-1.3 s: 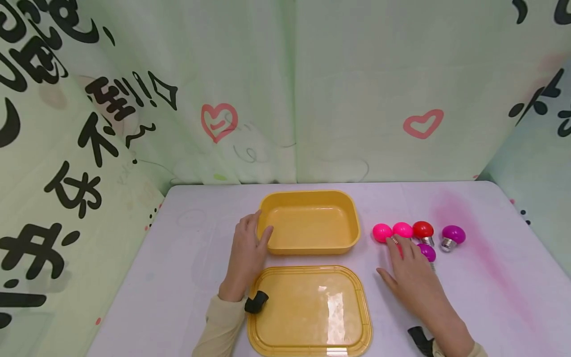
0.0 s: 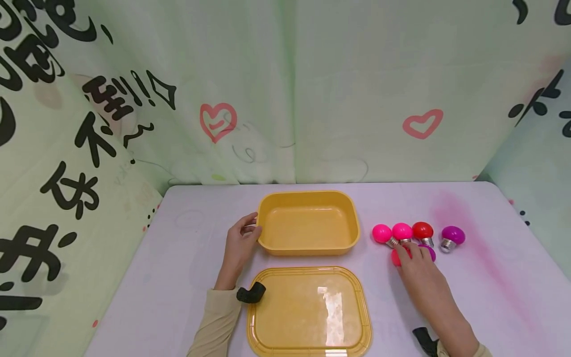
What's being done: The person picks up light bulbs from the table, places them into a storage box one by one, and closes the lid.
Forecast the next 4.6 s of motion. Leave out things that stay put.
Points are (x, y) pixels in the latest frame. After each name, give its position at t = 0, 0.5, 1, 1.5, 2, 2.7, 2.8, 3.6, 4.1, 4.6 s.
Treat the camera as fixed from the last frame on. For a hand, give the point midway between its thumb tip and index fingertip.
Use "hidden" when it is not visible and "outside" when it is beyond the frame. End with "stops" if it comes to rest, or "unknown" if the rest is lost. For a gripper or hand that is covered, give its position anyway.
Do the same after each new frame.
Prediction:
coral-pink light bulb: (399, 257) (398, 257) (391, 250) (376, 237) (366, 228) (347, 219) (344, 218) (328, 219) stops
right hand: (401, 260) (399, 259) (394, 252) (381, 242) (369, 232) (353, 219) (350, 219) (334, 218) stops

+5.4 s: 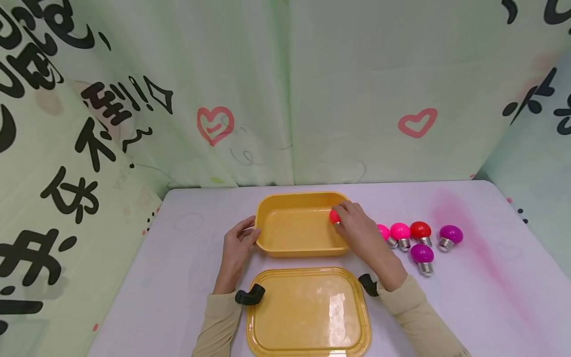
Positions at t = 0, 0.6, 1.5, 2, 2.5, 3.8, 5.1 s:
hot pink light bulb: (384, 233) (381, 233) (377, 234) (376, 234) (372, 225) (350, 213) (321, 223)
right hand: (341, 217) (359, 223) (376, 233) (378, 234) (376, 227) (353, 215) (326, 223)

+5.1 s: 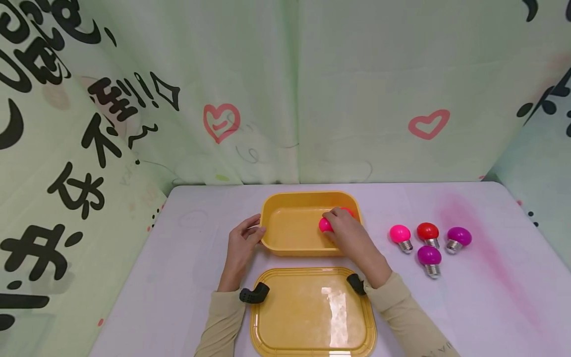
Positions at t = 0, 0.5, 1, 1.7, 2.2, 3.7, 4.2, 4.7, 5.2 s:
hot pink light bulb: (327, 225) (325, 226) (325, 227) (316, 242) stops
hot pink light bulb: (401, 237) (401, 237) (401, 237) (401, 237) (401, 237) (396, 234) (391, 233) (381, 224) (369, 219)
right hand: (332, 225) (331, 224) (333, 223) (347, 222) (364, 225) (396, 234) (392, 235) (384, 226) (371, 221)

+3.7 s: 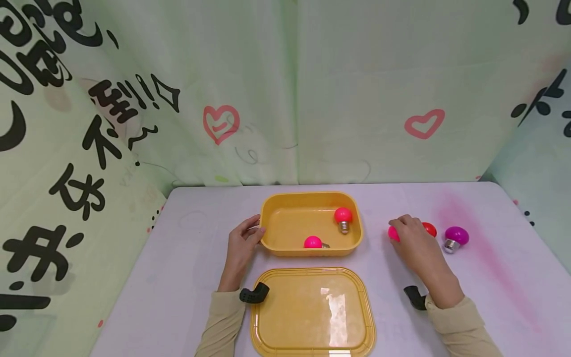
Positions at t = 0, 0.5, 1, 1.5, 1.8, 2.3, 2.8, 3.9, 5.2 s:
hot pink light bulb: (394, 233) (390, 233) (380, 223) (368, 218) (361, 217) (347, 219) (335, 222) (326, 226) (330, 228)
right hand: (395, 234) (391, 234) (382, 226) (370, 221) (363, 220) (349, 221) (339, 224) (329, 226) (357, 223)

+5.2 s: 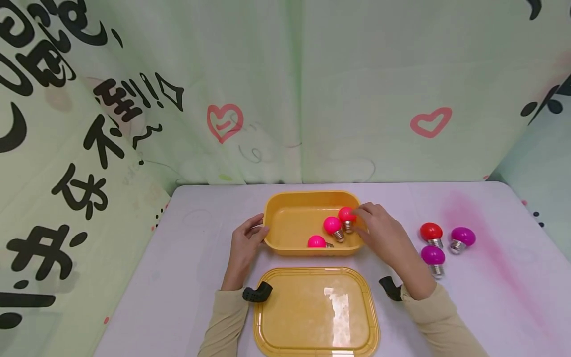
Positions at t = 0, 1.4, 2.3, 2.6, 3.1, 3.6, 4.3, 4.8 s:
purple light bulb: (434, 258) hidden (430, 257) (431, 257) (423, 248) (402, 235) (368, 221) (343, 221)
right hand: (361, 223) (406, 241) (426, 255) (428, 258) (420, 249) (400, 237) (368, 225) (345, 226)

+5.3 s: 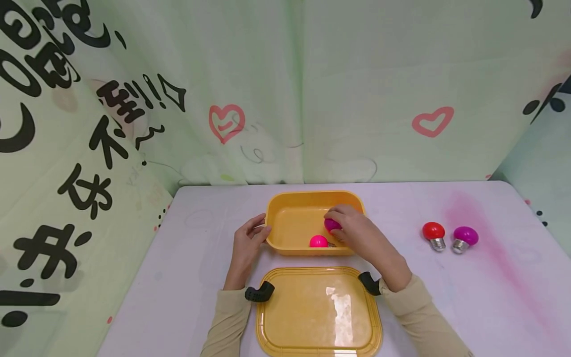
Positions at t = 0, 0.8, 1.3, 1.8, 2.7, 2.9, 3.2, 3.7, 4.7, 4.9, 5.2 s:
purple light bulb: (333, 224) (320, 226) stops
right hand: (335, 226) (324, 227) (321, 226) (320, 226) (342, 222) (349, 222) (360, 221) (379, 222) (411, 221) (417, 221) (425, 222)

